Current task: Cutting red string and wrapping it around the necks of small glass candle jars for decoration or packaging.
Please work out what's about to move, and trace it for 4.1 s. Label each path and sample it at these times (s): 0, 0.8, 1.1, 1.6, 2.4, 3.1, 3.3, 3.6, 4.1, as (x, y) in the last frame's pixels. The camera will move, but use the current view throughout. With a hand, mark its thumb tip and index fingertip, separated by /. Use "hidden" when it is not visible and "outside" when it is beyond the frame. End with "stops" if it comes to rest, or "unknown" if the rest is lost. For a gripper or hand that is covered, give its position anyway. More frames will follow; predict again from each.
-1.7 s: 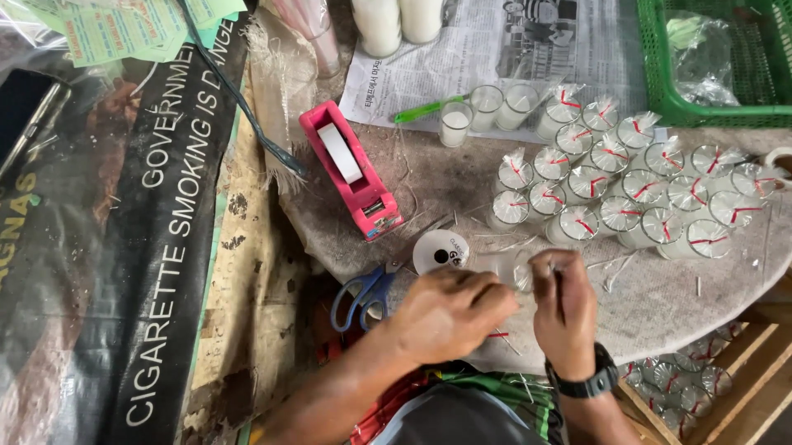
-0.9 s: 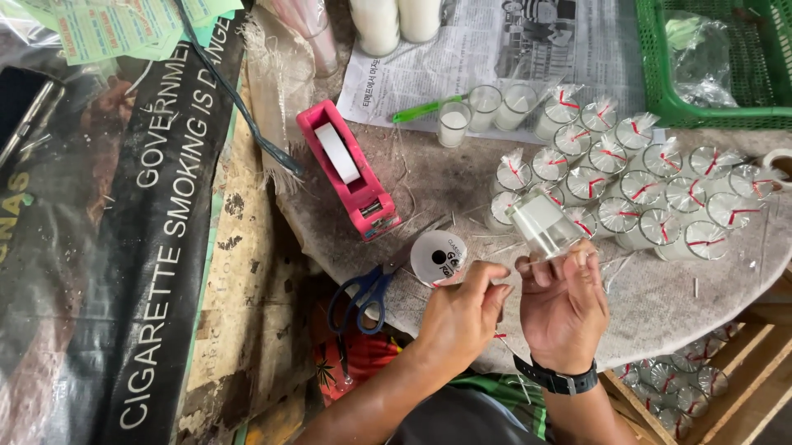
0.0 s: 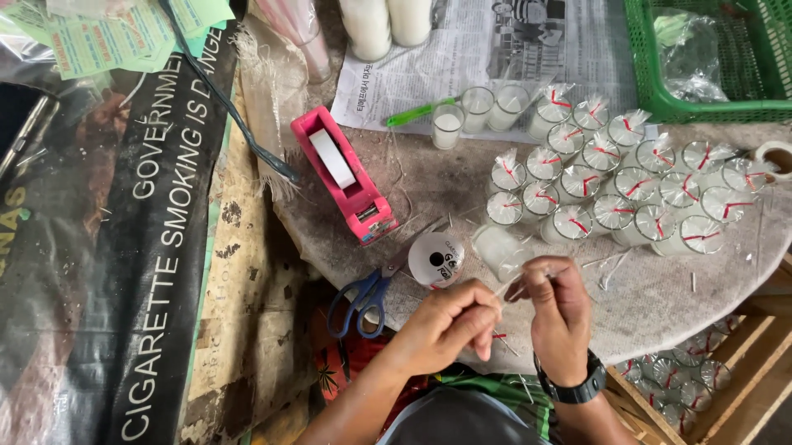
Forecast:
small glass candle in clear plastic wrap: (500, 253) (498, 302) (494, 297) (495, 297) (491, 294) (494, 305) stops
thin white string: (507, 287) (512, 292) (515, 291) (515, 297) (514, 306) (525, 308) (524, 309) (501, 298) (509, 304)
left hand: (493, 311)/(493, 323) (480, 309)/(477, 318) (486, 327)/(485, 330) (488, 310)/(492, 317) (494, 320)/(506, 316) (498, 288)/(495, 282) (493, 293)/(489, 295) stops
right hand: (535, 275)/(527, 272) (512, 292)/(510, 297) (520, 292)/(506, 286) (501, 296)/(502, 294) (502, 289)/(498, 284) (509, 294)/(502, 290) (513, 292)/(507, 289) (496, 307)/(508, 294) (509, 324)/(524, 311)

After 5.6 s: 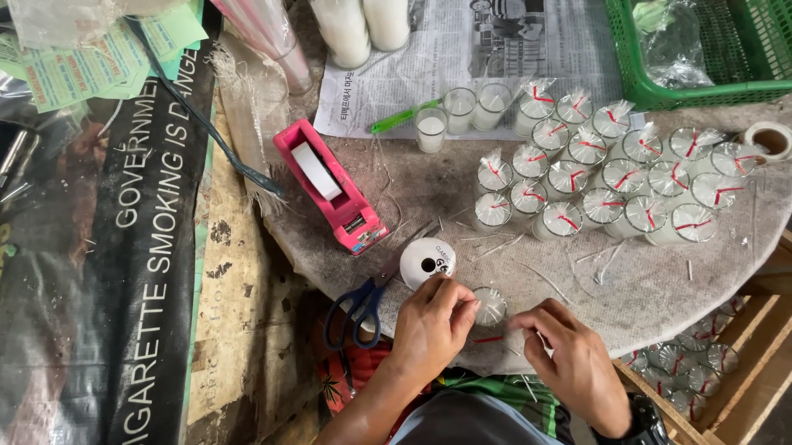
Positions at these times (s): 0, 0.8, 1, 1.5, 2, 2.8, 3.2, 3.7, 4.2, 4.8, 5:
thin white string: (505, 336) (498, 337) (498, 342) (498, 354) (484, 361) (497, 329) (494, 333) (510, 323) (492, 306) stops
left hand: (475, 300)/(463, 303) (490, 286)/(465, 302) (491, 292)/(474, 297) (496, 292)/(483, 295) (474, 300)/(459, 306) (499, 354)/(500, 351) (493, 314)/(492, 314) (497, 316)/(492, 310) (482, 309)/(477, 312) (479, 306)/(479, 299) (482, 298)/(482, 298)
right hand: (529, 335)/(510, 327) (510, 351)/(503, 352) (494, 368)/(490, 347) (506, 342)/(487, 330) (497, 345)/(488, 334) (503, 318)/(496, 317) (507, 323)/(501, 319) (506, 319)/(503, 313) (507, 310)/(498, 310) stops

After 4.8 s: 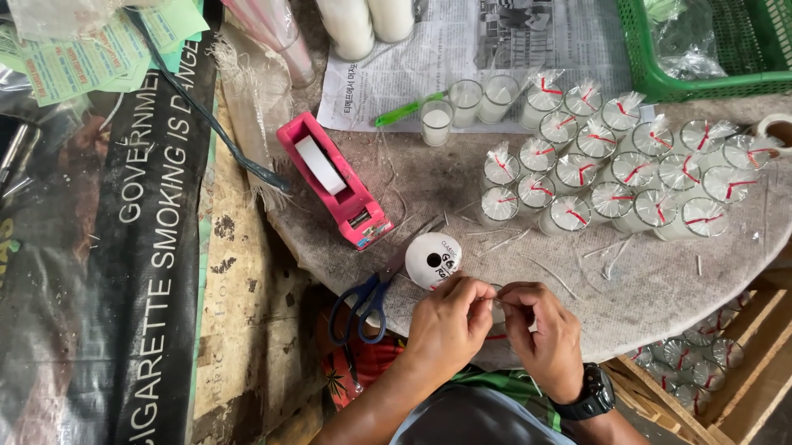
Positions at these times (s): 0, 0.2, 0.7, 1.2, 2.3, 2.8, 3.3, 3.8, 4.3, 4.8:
small glass candle in clear plastic wrap: (496, 307) (496, 307) (495, 309) (496, 307) (494, 306) (491, 305) (491, 304) (492, 303) (503, 274) (503, 274)
thin white string: (497, 299) (497, 297) (499, 299) (499, 301) (495, 304) (498, 313) (499, 328) (499, 319) (507, 323) (514, 294)
left hand: (486, 302)/(486, 296) (490, 294)/(490, 294) (493, 299)/(495, 292) (494, 301)/(493, 297) (487, 304)/(488, 308) (487, 303)/(478, 301) (480, 294)/(467, 295) (488, 283)/(468, 296) (390, 306)/(366, 283) (367, 328)/(351, 288)
right hand: (517, 306)/(508, 302) (519, 310)/(508, 304) (510, 312)/(503, 307) (517, 310)/(510, 305) (500, 321)/(507, 308) (513, 321)/(518, 324) (508, 347)/(503, 333) (516, 338)/(502, 329) (491, 341)/(522, 301) (504, 303)/(528, 251)

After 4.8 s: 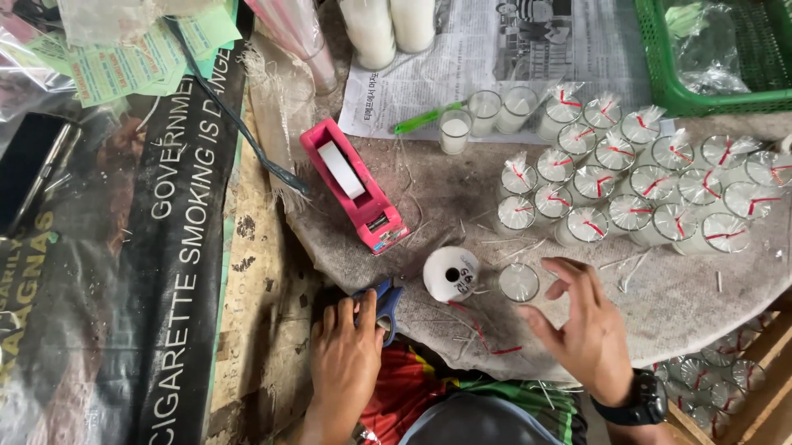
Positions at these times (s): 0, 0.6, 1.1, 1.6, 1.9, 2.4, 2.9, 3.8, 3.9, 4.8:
blue-handled scissors: (390, 294) (389, 302) (418, 335) (460, 359) (476, 373) (487, 354) (496, 328) (400, 250) stops
thin red ribbon: (495, 351) (495, 351) (495, 351) (495, 351) (495, 351) (495, 351) (495, 351) (512, 325) (526, 328) (554, 283)
thin white string: (532, 304) (540, 270) (544, 263) (548, 257) (555, 259) (564, 280) (585, 282) hidden hidden hidden
left hand: (383, 332)/(369, 292) (379, 347)/(372, 303) (438, 385)/(438, 341) (464, 403)/(465, 379) (465, 429)/(469, 399) (484, 394)/(490, 382) (492, 378)/(496, 357) (460, 319)/(456, 293) (516, 335)/(518, 305) (498, 274)/(490, 272)
right hand: (522, 313)/(547, 261) (555, 281)/(542, 268) (517, 302)/(512, 276) (558, 276)/(555, 275) (557, 284)/(560, 278) (550, 301)/(554, 301) (573, 298)/(571, 294) (521, 337)/(512, 329) (518, 330)/(516, 324) (511, 313)/(530, 285)

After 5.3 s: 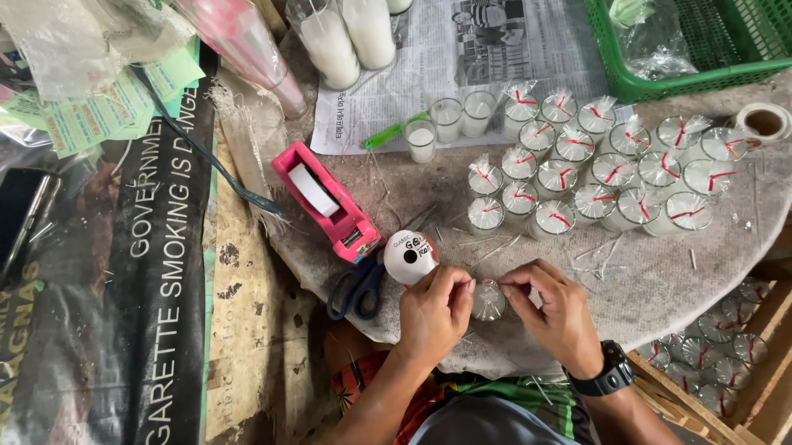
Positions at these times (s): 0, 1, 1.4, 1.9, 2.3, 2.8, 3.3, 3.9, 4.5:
small glass candle in clear plastic wrap: (488, 299) (490, 301) (488, 308) (488, 307) (486, 304) (487, 298) (482, 293) (473, 293) (473, 290)
thin red ribbon: (488, 283) (493, 322) (485, 299) (488, 298) (491, 297) (490, 296) (485, 298) (476, 301) (478, 298)
left hand: (465, 283)/(465, 285) (488, 318)/(490, 318) (480, 306)/(477, 308) (480, 297)/(480, 300) (486, 285)/(477, 289) (480, 294)/(476, 297) (477, 300)/(464, 302) (468, 320)/(452, 321) (472, 320)/(457, 331)
right hand: (505, 285)/(502, 289) (505, 309)/(487, 273) (496, 308)/(494, 296) (504, 298)/(499, 298) (505, 302)/(504, 299) (508, 297)/(500, 293) (503, 295)/(502, 297) (495, 303)/(502, 259) (491, 283)/(489, 281)

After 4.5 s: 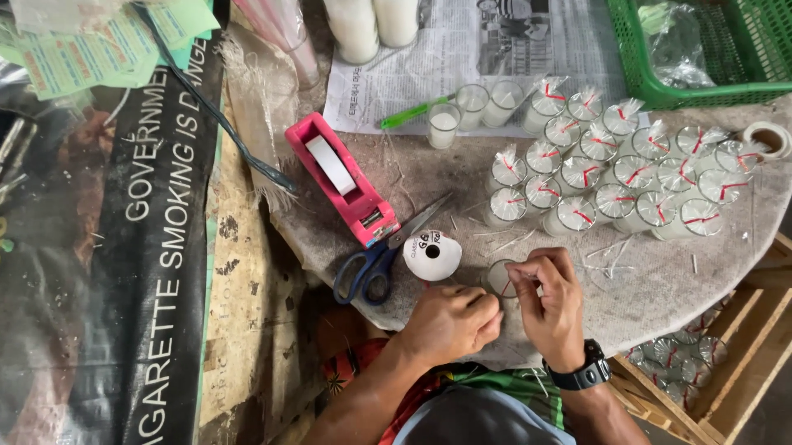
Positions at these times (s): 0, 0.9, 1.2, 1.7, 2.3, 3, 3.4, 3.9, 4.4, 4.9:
small glass candle in clear plastic wrap: (502, 278) (519, 261) (519, 261) (519, 261) (519, 261) (519, 261) (519, 261) (519, 261) (519, 261) (517, 272)
blue-handled scissors: (386, 247) (392, 250) (378, 258) (362, 272) (341, 326) (462, 356) (480, 333) (493, 325) (486, 319) (428, 294)
thin red ribbon: (505, 287) (502, 277) (502, 277) (502, 277) (502, 277) (518, 271) (521, 272) (519, 271) (511, 265) hidden
left hand: (498, 308)/(481, 318) (378, 283)/(367, 257) (355, 299)/(347, 267) (340, 311)/(332, 276) (379, 363)/(377, 334) (452, 408)/(455, 383) (477, 377)/(470, 370) (492, 368)/(498, 354) (494, 369)/(501, 334) (433, 345)/(402, 292)
right hand: (516, 272)/(515, 271) (507, 283)/(516, 238) (581, 284)/(584, 263) (519, 342)/(525, 340) (521, 300)/(539, 257) (540, 271)/(535, 268) (542, 275)/(536, 271) (542, 274)/(539, 270) (552, 277)/(545, 263) (497, 268)/(491, 258)

